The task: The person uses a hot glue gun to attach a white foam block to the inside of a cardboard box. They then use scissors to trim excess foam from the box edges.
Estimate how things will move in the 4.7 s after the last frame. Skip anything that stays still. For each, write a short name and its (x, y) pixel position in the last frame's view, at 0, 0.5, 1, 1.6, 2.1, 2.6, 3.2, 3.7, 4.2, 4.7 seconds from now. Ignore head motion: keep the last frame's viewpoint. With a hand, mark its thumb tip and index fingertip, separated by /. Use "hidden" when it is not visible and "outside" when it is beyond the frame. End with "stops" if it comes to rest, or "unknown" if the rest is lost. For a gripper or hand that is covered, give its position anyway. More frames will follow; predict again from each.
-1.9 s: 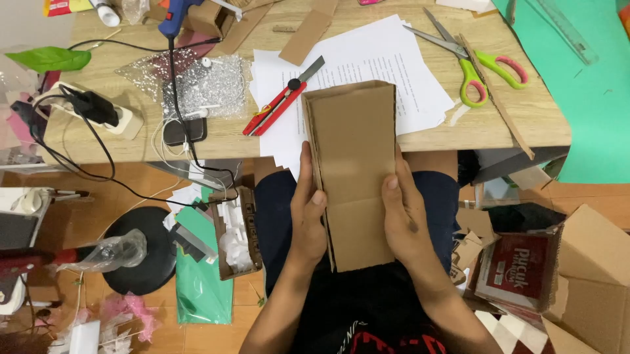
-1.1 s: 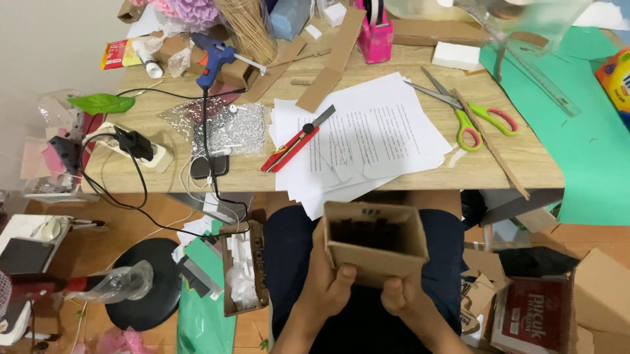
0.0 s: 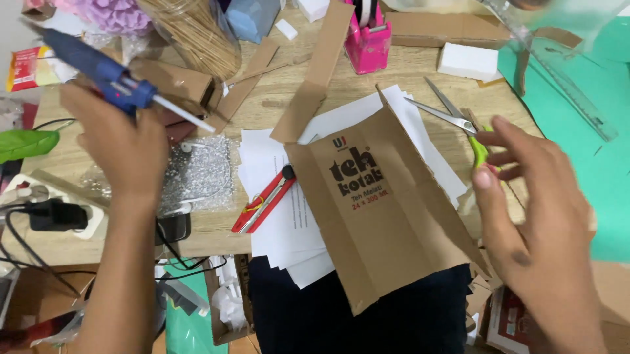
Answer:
printed brown cardboard sheet: (382, 202) (382, 213) (428, 207) stops
blue hot glue gun: (103, 74) (302, 187) (336, 180) (317, 164) (305, 152) (300, 139) (291, 147) (293, 145) (330, 136) (331, 126)
white foam block: (469, 61) (469, 61) (469, 61) (437, 58) (379, 133) (380, 140) (379, 139) (381, 136) (399, 99) (386, 108)
left hand: (138, 101)/(115, 93) (299, 227)/(313, 208) (328, 209)/(333, 199) (319, 195)/(333, 184) (312, 190)/(327, 177) (314, 178)/(321, 170) (310, 168)/(309, 185) (315, 165)/(304, 186) (336, 160)/(309, 170) (330, 140)/(303, 159)
right hand: (481, 173)/(495, 120) (344, 261)/(338, 215) (481, 110)/(469, 74) (455, 60)/(449, 49) (381, 140)/(373, 109) (382, 137)/(368, 116) (378, 139)/(368, 123) (376, 137)/(364, 119) (403, 113)/(395, 96) (376, 149)/(380, 116)

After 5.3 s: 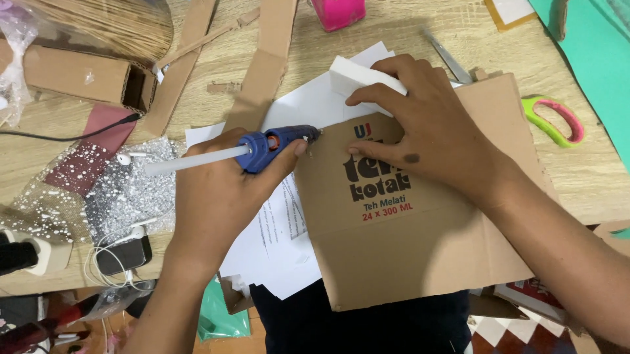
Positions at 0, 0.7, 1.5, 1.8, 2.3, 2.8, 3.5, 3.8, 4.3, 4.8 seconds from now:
blue hot glue gun: (276, 146) (245, 156) (279, 144) (250, 152) (272, 148) (266, 149) (251, 149) (248, 152) (243, 154) (196, 163)
white foam block: (366, 81) (356, 87) (361, 84) (358, 86) (353, 91) (352, 91) (345, 92) (343, 93) (340, 95) (367, 58)
left hand: (299, 147)/(258, 167) (269, 154)/(227, 184) (303, 143)/(261, 181) (272, 147)/(240, 181) (296, 147)/(256, 181) (292, 148)/(255, 178) (278, 145)/(238, 187) (276, 148)/(231, 193) (270, 152)/(220, 188) (214, 161)/(203, 186)
right hand: (351, 148)/(350, 105) (351, 150)/(350, 106) (351, 151)/(350, 104) (352, 150)/(351, 107) (351, 149)/(350, 105) (352, 148)/(361, 116) (353, 148)/(369, 117) (352, 150)/(370, 117) (354, 148)/(370, 116) (411, 87)/(375, 69)

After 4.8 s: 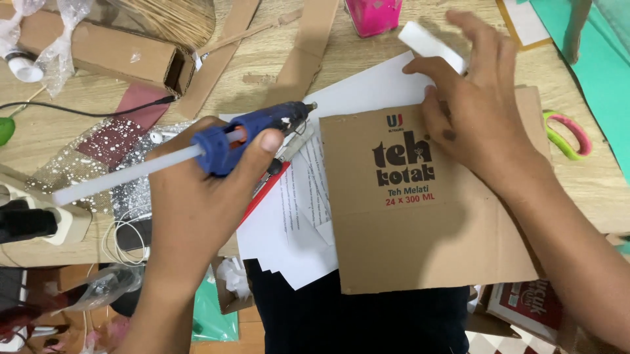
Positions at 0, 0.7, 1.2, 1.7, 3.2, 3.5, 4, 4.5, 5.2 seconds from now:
printed brown cardboard sheet: (435, 195) (465, 203) (487, 173) (492, 149) (499, 153) (499, 153) (499, 153) (500, 198) (501, 203)
blue hot glue gun: (251, 135) (234, 195) (302, 222) (332, 218) (332, 230) (329, 236) (277, 173) (334, 178) (331, 184)
white foam block: (431, 47) (490, 39) (490, 39) (490, 39) (490, 39) (490, 39) (490, 39) (490, 39) hidden
left hand: (271, 133)/(251, 159) (230, 203)/(228, 230) (323, 251)/(301, 232) (359, 223)/(310, 222) (362, 247)/(312, 242) (356, 257)/(310, 246) (314, 242)/(269, 182) (334, 261)/(319, 165) (409, 257)/(427, 288)
right hand: (442, 90)/(411, 70) (379, 275)/(380, 205) (447, 276)/(408, 243) (470, 260)/(431, 238) (452, 256)/(430, 233) (451, 255)/(431, 233) (440, 261)/(424, 232) (435, 246)/(430, 194) unknown

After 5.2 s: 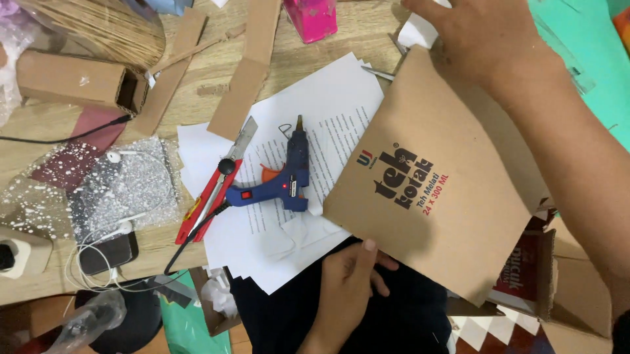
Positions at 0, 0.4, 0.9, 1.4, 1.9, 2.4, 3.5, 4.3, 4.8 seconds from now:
printed brown cardboard sheet: (445, 177) (466, 166) (463, 146) (491, 141) (476, 149) (476, 149) (452, 134) stops
white foam block: hidden hidden (391, 219) (375, 178) (383, 156) (375, 170) (382, 227) (385, 223) (387, 224)
left hand: (371, 239)/(392, 265) (399, 233)/(421, 264) (388, 236)/(368, 207) (367, 196)/(360, 192) (369, 182)/(371, 178) (364, 190)/(363, 181) (382, 253)/(367, 215) (377, 241)/(367, 215) (369, 267)/(358, 208)

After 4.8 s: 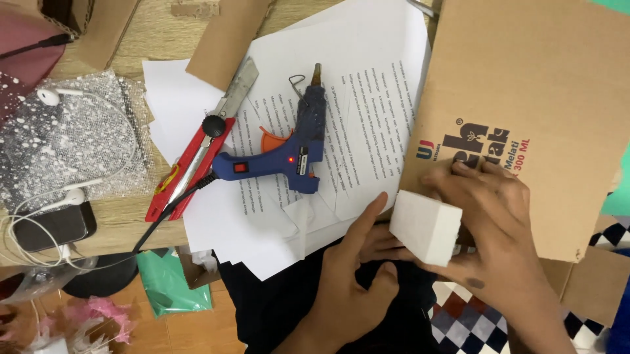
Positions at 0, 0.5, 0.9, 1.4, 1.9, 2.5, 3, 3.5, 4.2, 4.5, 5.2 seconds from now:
printed brown cardboard sheet: (522, 113) (536, 148) (584, 115) (442, 36) (455, 45) (447, 51) stops
blue hot glue gun: (299, 151) (299, 151) (299, 151) (302, 150) (288, 170) (344, 212) (358, 212) (331, 186) (357, 215) (312, 152) (354, 214)
white foam block: (426, 227) (472, 224) (531, 198) (422, 211) (440, 212) (437, 212) (436, 209) (436, 209) (439, 207) stops
left hand: (387, 266)/(382, 196) (393, 275)/(412, 241) (346, 299)/(361, 270) (257, 203)/(280, 140) (256, 206)/(265, 157) (362, 227)/(320, 215) (368, 220)/(325, 224) (347, 198)/(296, 198) (361, 221)/(323, 229) (332, 159)/(279, 168) (374, 221)/(321, 224)
right hand: (407, 252)/(434, 181) (450, 286)/(510, 191) (482, 223)/(597, 232) (447, 226)/(454, 180) (417, 221)/(479, 240) (419, 223)/(456, 226) (419, 224)/(457, 220) (420, 223)/(458, 218) (422, 224)/(463, 218) (421, 224)/(460, 218) (426, 218)/(465, 218)

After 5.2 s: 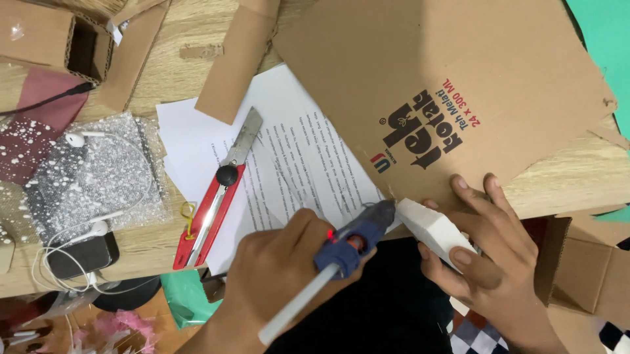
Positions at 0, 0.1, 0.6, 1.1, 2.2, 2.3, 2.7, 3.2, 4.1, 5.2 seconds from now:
blue hot glue gun: (354, 239) (328, 206) (318, 192) (318, 188) (351, 234) (330, 208) (334, 220) (321, 198) (323, 196) (220, 217)
white foam block: (436, 233) (434, 231) (433, 233) (433, 233) (433, 233) (431, 234) (432, 233) (432, 234) (432, 233) (390, 183)
left hand: (372, 247)/(320, 253) (351, 216)/(293, 224) (336, 201)/(284, 211) (337, 196)/(282, 206) (362, 240)/(314, 247) (349, 222)/(292, 224) (352, 231)/(303, 236) (333, 208)/(301, 210) (336, 204)/(286, 208) (231, 224)/(211, 223)
right hand: (425, 242)/(456, 249) (422, 241)/(452, 248) (423, 243)/(453, 251) (421, 243)/(451, 250) (421, 244)/(452, 251) (421, 243)/(452, 251) (420, 243)/(451, 249) (421, 243)/(453, 252) (419, 244)/(451, 251) (432, 237)/(380, 145)

